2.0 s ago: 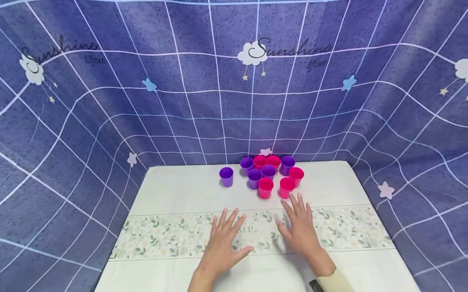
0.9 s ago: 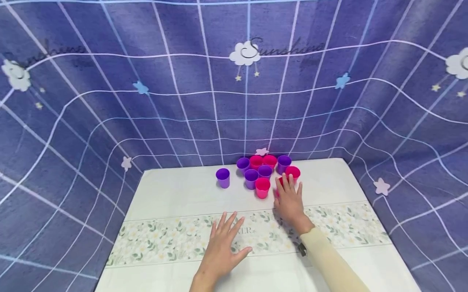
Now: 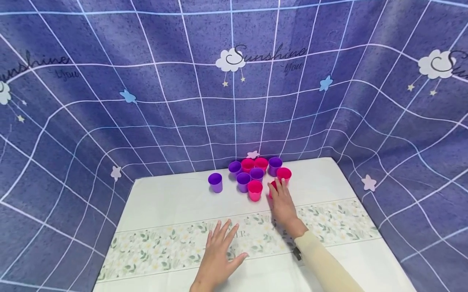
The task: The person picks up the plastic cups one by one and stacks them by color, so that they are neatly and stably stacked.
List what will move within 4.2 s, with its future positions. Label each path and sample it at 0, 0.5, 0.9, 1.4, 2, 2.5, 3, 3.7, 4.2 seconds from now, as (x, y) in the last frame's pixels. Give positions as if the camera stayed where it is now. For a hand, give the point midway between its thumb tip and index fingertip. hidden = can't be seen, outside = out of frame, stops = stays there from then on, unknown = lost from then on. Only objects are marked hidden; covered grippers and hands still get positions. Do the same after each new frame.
pink plastic cup: (273, 188) (274, 190) (273, 200) (264, 215) (247, 235) (241, 242) stops
right hand: (263, 190) (266, 192) (266, 197) (254, 213) (234, 236) (228, 244) (229, 236) (246, 202) (244, 191)

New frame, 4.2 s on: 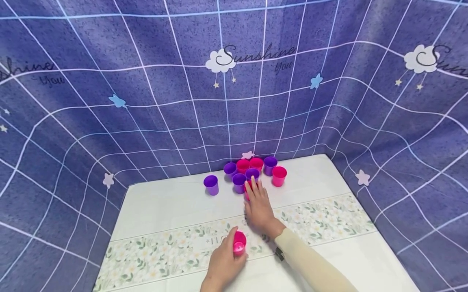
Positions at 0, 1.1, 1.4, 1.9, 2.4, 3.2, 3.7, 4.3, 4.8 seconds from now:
pink plastic cup: (247, 194) (250, 193) (251, 198) (247, 215) (241, 230) (236, 238) stops
right hand: (240, 192) (244, 191) (245, 193) (238, 208) (234, 222) (225, 238) (223, 241) (229, 234) (240, 223)

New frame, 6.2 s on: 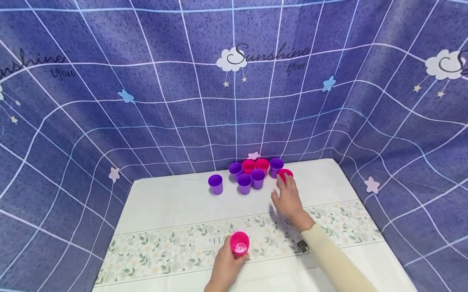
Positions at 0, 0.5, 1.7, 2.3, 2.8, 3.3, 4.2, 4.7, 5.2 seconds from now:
pink plastic cup: (284, 176) (283, 176) (273, 185) (258, 202) (243, 220) (239, 229) (236, 240) stops
right hand: (271, 183) (273, 178) (268, 181) (253, 193) (236, 212) (229, 224) (227, 241) stops

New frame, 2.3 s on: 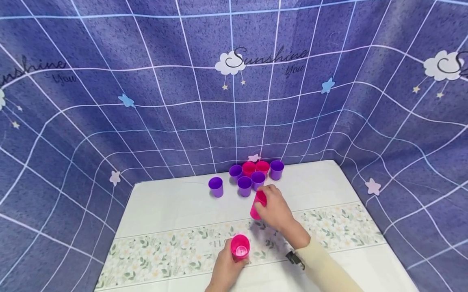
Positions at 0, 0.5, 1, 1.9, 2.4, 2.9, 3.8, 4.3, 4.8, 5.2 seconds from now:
pink plastic cup: (258, 204) (243, 223) (239, 231) (236, 243) (237, 245) (237, 243) (243, 242) stops
left hand: (239, 250) (240, 248) (239, 247) (237, 245) (237, 244) (238, 242) (247, 233) (247, 236) stops
right hand: (253, 196) (236, 215) (229, 227) (227, 244) (228, 246) (229, 245) (246, 196) (259, 182) (263, 176) (264, 177)

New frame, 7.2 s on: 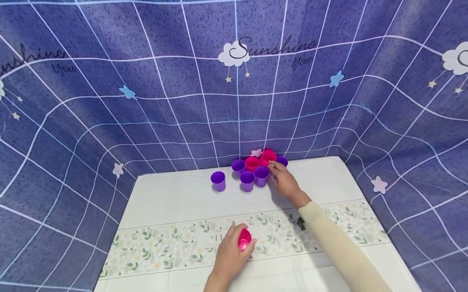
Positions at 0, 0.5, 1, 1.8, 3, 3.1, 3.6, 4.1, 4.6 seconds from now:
pink plastic cup: (244, 238) (244, 240) (244, 239) (242, 239) (241, 247) (241, 248) hidden hidden hidden
pink plastic cup: (268, 157) (273, 157) (275, 161) (268, 180) (246, 231) (246, 233) (244, 238) (241, 239) (240, 240)
left hand: (248, 233) (248, 233) (248, 233) (244, 234) (242, 236) stops
right hand: (266, 170) (273, 166) (273, 164) (261, 177) (237, 226) (237, 229) (233, 237) (230, 240) (228, 236)

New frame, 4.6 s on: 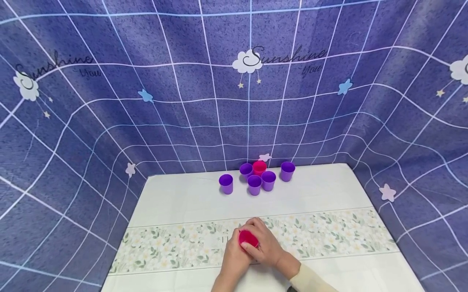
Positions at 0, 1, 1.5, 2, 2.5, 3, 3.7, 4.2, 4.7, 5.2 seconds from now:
pink plastic cup: (248, 240) (239, 238) (234, 239) stops
pink plastic cup: (260, 167) (260, 167) (260, 167) (260, 167) (258, 167) (255, 167) (261, 159) (262, 161) (257, 183) (245, 206)
left hand: (247, 237) (240, 239) (236, 239) stops
right hand: (236, 236) (246, 223) (253, 194) (255, 174) (252, 164) (250, 168) (256, 157) (259, 155) (255, 177) (243, 200)

